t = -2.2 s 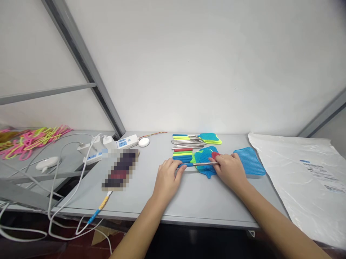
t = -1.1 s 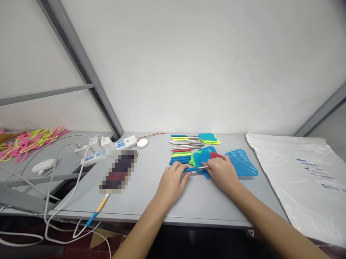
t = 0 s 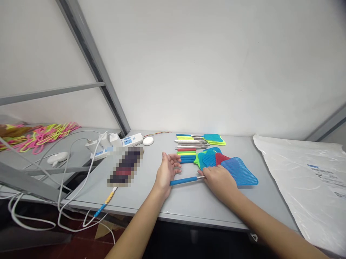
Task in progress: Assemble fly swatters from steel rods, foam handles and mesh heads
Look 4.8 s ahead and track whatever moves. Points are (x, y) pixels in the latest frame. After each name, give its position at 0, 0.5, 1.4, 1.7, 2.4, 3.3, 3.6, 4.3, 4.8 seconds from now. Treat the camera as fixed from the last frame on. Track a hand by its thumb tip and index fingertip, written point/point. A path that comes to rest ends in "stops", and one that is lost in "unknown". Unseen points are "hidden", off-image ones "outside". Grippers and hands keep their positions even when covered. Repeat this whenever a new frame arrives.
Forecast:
blue telescopic fly swatter: (209, 176) (205, 180) (211, 171) (209, 173) (211, 173) (199, 173) (198, 173) (198, 172) (200, 169)
left hand: (165, 151)/(179, 157) (162, 152)/(181, 162) (178, 161)/(179, 174) (178, 164)/(175, 179) (181, 164)/(178, 178) (193, 173)/(192, 174) (197, 175)/(197, 174) (195, 174)/(196, 174) (191, 171)/(192, 173)
right hand: (201, 172)/(207, 178) (191, 177)/(197, 182) (198, 173)/(204, 175) (203, 174)/(209, 177) (204, 172)/(209, 178) (202, 172)/(203, 173) (202, 173)/(201, 173) (202, 172)/(202, 172) (210, 167)/(210, 168)

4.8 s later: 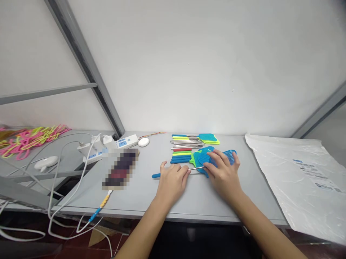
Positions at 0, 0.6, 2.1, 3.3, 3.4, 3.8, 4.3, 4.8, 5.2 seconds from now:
blue telescopic fly swatter: (196, 168) (200, 165) (214, 166) (228, 170) (231, 171) (237, 173) (240, 181) (245, 179) (247, 173)
left hand: (187, 170)/(188, 173) (185, 169)/(186, 171) (186, 169)/(186, 172) (188, 172)/(187, 176) (186, 172)/(184, 176) (191, 175)/(189, 176) (192, 177)/(189, 179) (181, 176)/(178, 179) (187, 173)/(184, 176)
right hand: (206, 166)/(205, 167) (211, 163)/(210, 164) (204, 167)/(204, 168) (196, 172)/(197, 173) (201, 172)/(202, 174) (210, 173)/(210, 174) (209, 178)/(211, 180) (229, 177)/(228, 179) (208, 173)/(210, 173)

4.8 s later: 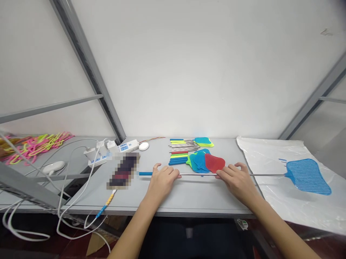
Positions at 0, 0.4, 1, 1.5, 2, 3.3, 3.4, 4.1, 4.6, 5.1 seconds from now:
blue telescopic fly swatter: (232, 175) (234, 170) (247, 173) (248, 168) (247, 168) (238, 155) (222, 156) (236, 159) (227, 162) (230, 150)
left hand: (179, 174)/(176, 178) (183, 171)/(181, 175) (186, 177)/(182, 180) (183, 175)/(180, 178) (169, 177)/(167, 181) (153, 161)/(155, 158) (153, 161)/(154, 158) (153, 162)/(150, 162) (150, 160)/(148, 166) (170, 156)/(163, 157)
right hand: (220, 174)/(220, 176) (202, 171)/(203, 171) (207, 175)/(208, 176) (204, 173)/(204, 172) (213, 172)/(212, 172) (217, 161)/(212, 159) (217, 159)/(213, 158) (222, 160)/(219, 160) (209, 165)/(208, 164) (188, 154)/(191, 156)

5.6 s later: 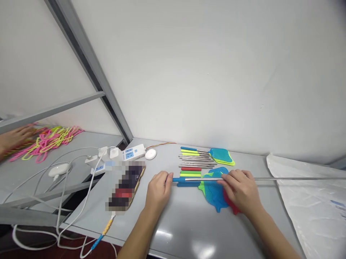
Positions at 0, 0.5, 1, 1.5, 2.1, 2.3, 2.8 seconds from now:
blue telescopic fly swatter: (268, 179) (273, 184) (269, 186) (267, 189) (251, 190) (243, 184) (252, 183)
left hand: (170, 175)/(168, 185) (182, 176)/(180, 187) (178, 170)/(173, 182) (175, 171)/(172, 184) (198, 184)/(196, 185) (186, 179)/(186, 179) (180, 177)/(182, 178)
right hand: (220, 179)/(221, 179) (213, 182)/(215, 183) (213, 182)/(213, 179) (216, 183)/(215, 182) (211, 186)/(211, 184) (219, 182)/(219, 180) (225, 181)/(224, 181)

